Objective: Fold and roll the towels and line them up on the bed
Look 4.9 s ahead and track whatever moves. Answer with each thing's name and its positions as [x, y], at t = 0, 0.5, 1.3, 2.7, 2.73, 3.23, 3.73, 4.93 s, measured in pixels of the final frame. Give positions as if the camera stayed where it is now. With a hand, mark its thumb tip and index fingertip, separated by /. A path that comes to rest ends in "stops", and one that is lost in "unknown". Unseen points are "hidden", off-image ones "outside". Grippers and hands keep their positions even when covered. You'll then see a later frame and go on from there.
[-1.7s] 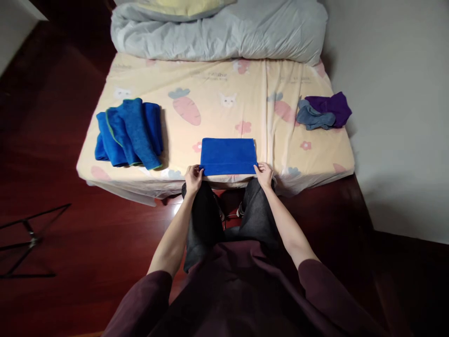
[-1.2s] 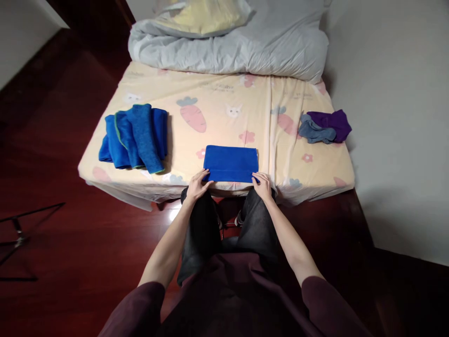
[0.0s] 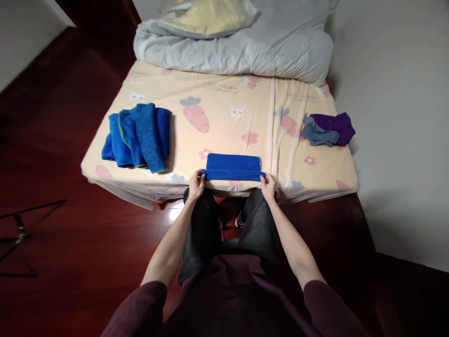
bright blue towel: [234, 168] [233, 170] [233, 169] [232, 175] [232, 175] [231, 176] [231, 177] [233, 171]
left hand: [204, 174]/[204, 170] [205, 173]/[204, 169] [208, 177]/[213, 173] [204, 173]/[204, 170] [204, 173]/[204, 169] [203, 172]/[204, 170] [205, 171]/[206, 173] [217, 163]/[215, 166]

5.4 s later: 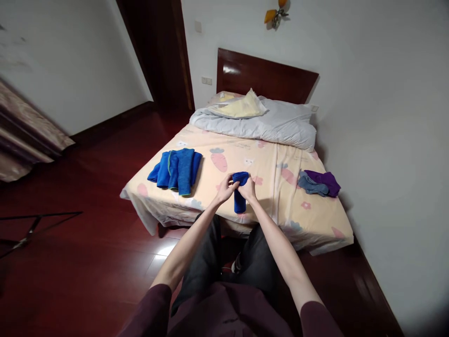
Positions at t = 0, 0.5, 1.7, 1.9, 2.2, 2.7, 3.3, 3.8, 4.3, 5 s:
bright blue towel: [240, 192] [209, 174] [204, 170] stops
gray-blue towel with white lettering: [311, 185] [311, 185] [311, 185] [311, 185] [311, 185] [311, 185] [311, 185] [306, 183] [299, 187] [274, 239]
left hand: [239, 182]/[238, 175] [213, 193]/[206, 185] [206, 184]/[199, 178] [206, 184]/[199, 178] [206, 184]/[192, 175] [209, 195]/[196, 185] [220, 173]/[222, 169] unknown
right hand: [235, 182]/[239, 174] [194, 166]/[203, 162] [189, 162]/[198, 160] [189, 162]/[198, 160] [188, 164]/[205, 155] [193, 177]/[211, 163] [285, 191]/[290, 186] [309, 182]/[309, 183] [286, 198]/[286, 198] [259, 254]/[274, 262]

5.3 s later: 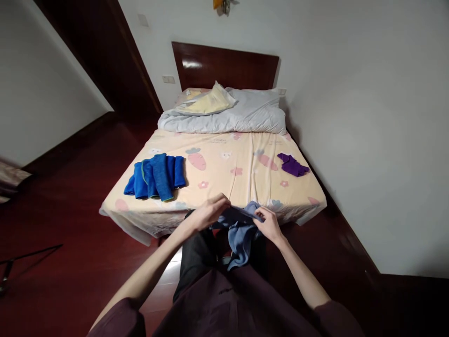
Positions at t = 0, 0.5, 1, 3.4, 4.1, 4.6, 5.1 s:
gray-blue towel with white lettering: [240, 230] [209, 197] [201, 203] [229, 205] [234, 190] [233, 150] [236, 178]
left hand: [227, 205]/[231, 208] [155, 155]/[161, 155] [108, 159]/[115, 162] unknown
right hand: [254, 217]/[255, 218] [266, 212]/[261, 208] [284, 233]/[277, 227] [314, 208]/[314, 208] [299, 169]/[297, 169] [295, 160]/[293, 158] [285, 195]/[283, 196]

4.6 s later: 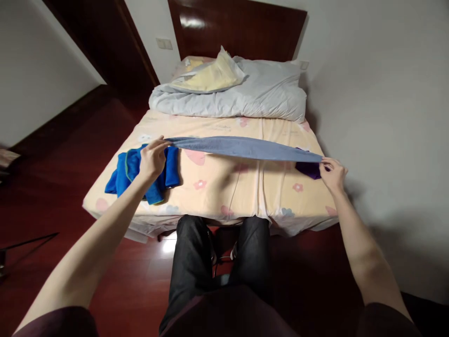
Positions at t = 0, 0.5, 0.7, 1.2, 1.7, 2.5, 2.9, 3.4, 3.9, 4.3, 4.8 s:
gray-blue towel with white lettering: [239, 148] [240, 179] [240, 181] [239, 187] [238, 186] [238, 186] [238, 186] [242, 191] [246, 193] [237, 189] [236, 190]
left hand: [164, 147]/[173, 145] [181, 197]/[188, 195] [183, 202]/[189, 201] [177, 213]/[183, 212] [213, 188]/[215, 178] [207, 194]/[206, 183] [200, 194]/[199, 185] [197, 166]/[200, 165] [207, 172]/[207, 165] [207, 176]/[204, 169] [208, 176]/[205, 167]
right hand: [322, 165]/[319, 162] [298, 204]/[296, 205] [298, 208]/[295, 209] [304, 217]/[297, 216] [256, 191]/[254, 183] [252, 193]/[254, 184] [284, 195]/[288, 187] [283, 196]/[283, 188] [282, 196]/[283, 187] [290, 177]/[289, 177] [285, 166]/[288, 168]

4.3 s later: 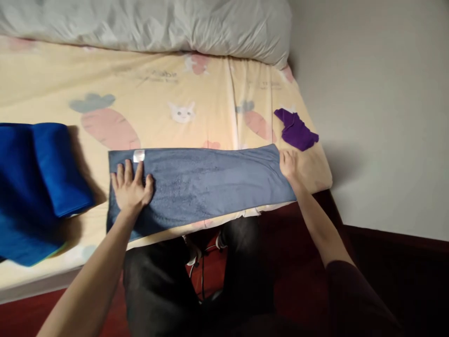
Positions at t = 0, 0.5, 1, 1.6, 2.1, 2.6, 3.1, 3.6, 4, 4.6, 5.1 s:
left hand: [151, 176]/[141, 162] [152, 176]/[142, 160] [152, 172]/[142, 156] [144, 187]/[136, 170] [141, 206]/[140, 186] [136, 152]/[131, 148] [138, 147]/[129, 145] [140, 145]/[133, 143] [141, 160]/[134, 145] [137, 220]/[129, 197] [128, 244]/[113, 226]
right hand: [279, 154]/[276, 153] [270, 138]/[272, 139] [262, 153]/[264, 144] [268, 168]/[269, 156] [274, 177]/[275, 164] [262, 152]/[261, 145] [272, 146]/[272, 145] [275, 140]/[274, 142] [270, 149]/[266, 142] [285, 188]/[282, 177] [286, 198]/[283, 184]

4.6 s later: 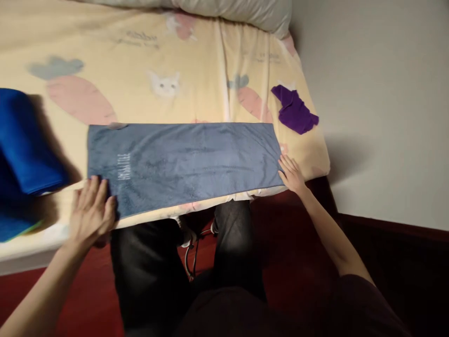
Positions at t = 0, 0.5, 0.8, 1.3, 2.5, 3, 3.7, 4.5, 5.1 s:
gray-blue towel with white lettering: [195, 164] [195, 164] [195, 164] [195, 164] [195, 164] [191, 157] [197, 159] [106, 206] [107, 275]
left hand: [119, 199]/[108, 175] [110, 222]/[94, 205] [116, 256]/[114, 238] [181, 276]/[179, 254] [219, 200]/[217, 196] [216, 195]/[216, 198] [200, 208]/[206, 215] unknown
right hand: [280, 172]/[277, 160] [280, 182]/[278, 167] [284, 193]/[285, 178] [239, 223]/[232, 213] [202, 123]/[205, 124] [197, 119]/[199, 117] [195, 89]/[202, 88] [255, 123]/[260, 87] [388, 174]/[350, 125]

